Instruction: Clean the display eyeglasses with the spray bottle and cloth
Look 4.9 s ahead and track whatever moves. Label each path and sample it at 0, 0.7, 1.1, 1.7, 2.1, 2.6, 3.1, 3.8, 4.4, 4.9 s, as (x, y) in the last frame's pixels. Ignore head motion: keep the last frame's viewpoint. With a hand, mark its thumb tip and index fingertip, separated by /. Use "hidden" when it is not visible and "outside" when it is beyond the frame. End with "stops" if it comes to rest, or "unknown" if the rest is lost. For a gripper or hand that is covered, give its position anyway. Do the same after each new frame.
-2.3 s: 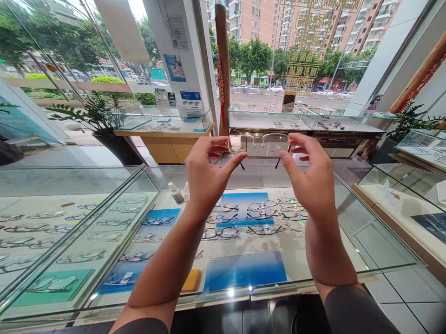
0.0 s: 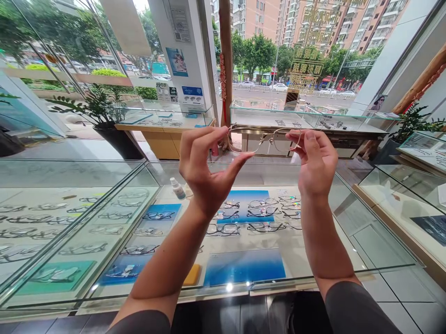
thin metal eyeglasses with dark temple tips: (263, 138) (257, 141) (252, 152) (253, 157) (254, 156) (257, 183) (267, 255) (254, 247) hidden hidden
left hand: (253, 157)/(224, 131) (244, 149)/(229, 131) (254, 163)/(243, 141) (256, 168)/(247, 142) (254, 167)/(248, 138) (265, 193)/(262, 195) (263, 245)/(257, 245) (249, 247)/(248, 242) (285, 233)/(282, 225) (305, 224)/(306, 219)
right hand: (307, 133)/(292, 130) (286, 137)/(279, 134) (268, 154)/(267, 153) (264, 158)/(264, 165) (262, 160)/(261, 164) (264, 185)/(260, 187) (286, 252)/(282, 250) (332, 230)/(331, 247) (339, 233)/(329, 239) (347, 229)/(334, 240)

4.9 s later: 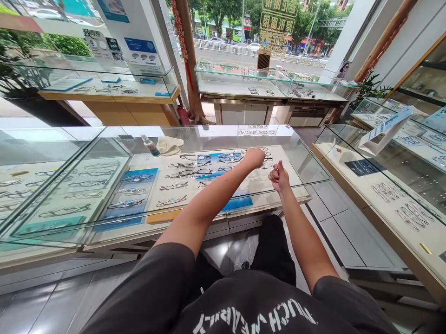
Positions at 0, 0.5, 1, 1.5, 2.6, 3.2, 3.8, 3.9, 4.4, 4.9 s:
clear-framed eyeglasses: (267, 158) (246, 142) (196, 134) (200, 137) (207, 142) (191, 135) (195, 133) stops
left hand: (260, 165)/(262, 163) (241, 147)/(239, 148) (196, 134)/(197, 139) (199, 140)/(199, 144) (205, 145)/(205, 147) (191, 134)/(191, 139) (195, 136)/(194, 139) stops
right hand: (281, 158)/(276, 169) (275, 166)/(279, 165) (209, 137)/(217, 138) (210, 140)/(219, 139) (208, 143)/(212, 143) (216, 142)/(219, 141) (202, 154)/(195, 145) (201, 157)/(194, 144) (200, 159)/(197, 141) (208, 148)/(210, 129)

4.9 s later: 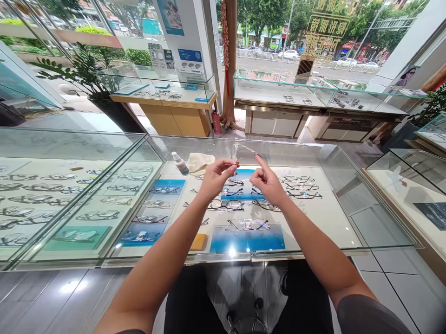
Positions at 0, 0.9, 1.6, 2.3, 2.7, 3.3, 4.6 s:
clear-framed eyeglasses: (238, 159) (245, 166) (260, 160) (270, 156) (263, 158) (243, 170) (256, 162)
small spray bottle: (180, 163) (180, 163) (176, 160) (165, 150) (215, 165) (224, 173) (230, 176)
left hand: (238, 167)/(236, 166) (245, 177)/(240, 174) (188, 153)/(179, 151) (178, 149)/(170, 150) (202, 150)/(220, 169) (222, 160)/(229, 179) (231, 166)/(232, 182)
right hand: (250, 180)/(253, 153) (240, 184)/(239, 173) (252, 172)/(252, 167) (264, 163)/(263, 159) (259, 167)/(256, 164) (245, 180)/(240, 180) (257, 167)/(251, 166)

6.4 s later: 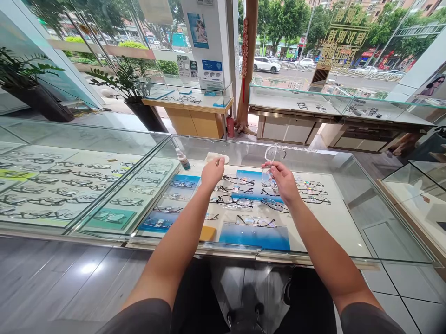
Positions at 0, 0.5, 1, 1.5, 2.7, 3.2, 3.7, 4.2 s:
clear-framed eyeglasses: (270, 162) (267, 164) (267, 163) (267, 163) (265, 164) (264, 164) (254, 169) (255, 169)
beige cleaning cloth: (217, 159) (213, 158) (219, 164) (220, 166) (216, 158) (228, 163) (237, 167) (250, 167)
left hand: (222, 159)/(224, 161) (212, 156)/(211, 155) (210, 160)/(208, 153) (213, 164)/(209, 163) (211, 149)/(211, 154) (224, 150)/(220, 157) (240, 159)/(235, 165) (250, 166)/(249, 166)
right hand: (271, 166)/(265, 165) (268, 168)/(263, 167) (268, 168)/(263, 167) (268, 168)/(263, 168) (266, 169)/(261, 168) (265, 169)/(260, 169) (256, 177)/(251, 177) (256, 176)/(251, 176)

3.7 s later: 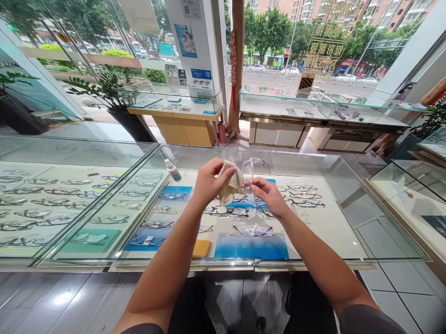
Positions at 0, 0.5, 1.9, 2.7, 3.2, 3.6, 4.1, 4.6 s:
beige cleaning cloth: (231, 182) (240, 180) (243, 187) (251, 180) (257, 175) (255, 176) (254, 179) (252, 177)
left hand: (234, 168)/(229, 174) (244, 174)/(244, 175) (243, 172)/(237, 180) unknown
right hand: (251, 187)/(245, 186) (251, 185)/(246, 185) (245, 194)/(242, 192) (246, 191)/(242, 193) (252, 185)/(246, 191) (251, 186)/(245, 191) (247, 190)/(241, 192) (251, 186)/(247, 191)

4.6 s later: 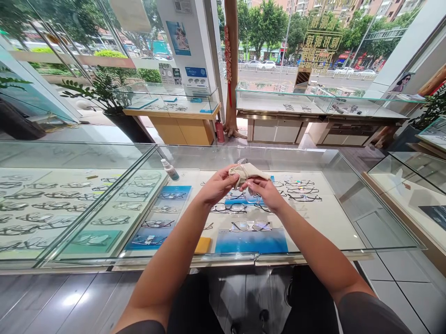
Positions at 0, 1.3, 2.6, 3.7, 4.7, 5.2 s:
clear-framed eyeglasses: (242, 176) (243, 174) (242, 176) (253, 169) (259, 168) (257, 169)
beige cleaning cloth: (247, 173) (247, 172) (248, 176) (237, 172) (256, 185) (254, 184)
left hand: (241, 174)/(244, 170) (241, 170)/(242, 165) (247, 176)/(245, 172) (230, 163)/(237, 166) (262, 189)/(260, 185) (261, 187)/(259, 183)
right hand: (247, 182)/(243, 187) (245, 185)/(244, 190) (244, 186)/(241, 185) (256, 174)/(249, 178) (263, 169)/(256, 171) (261, 172)/(254, 171)

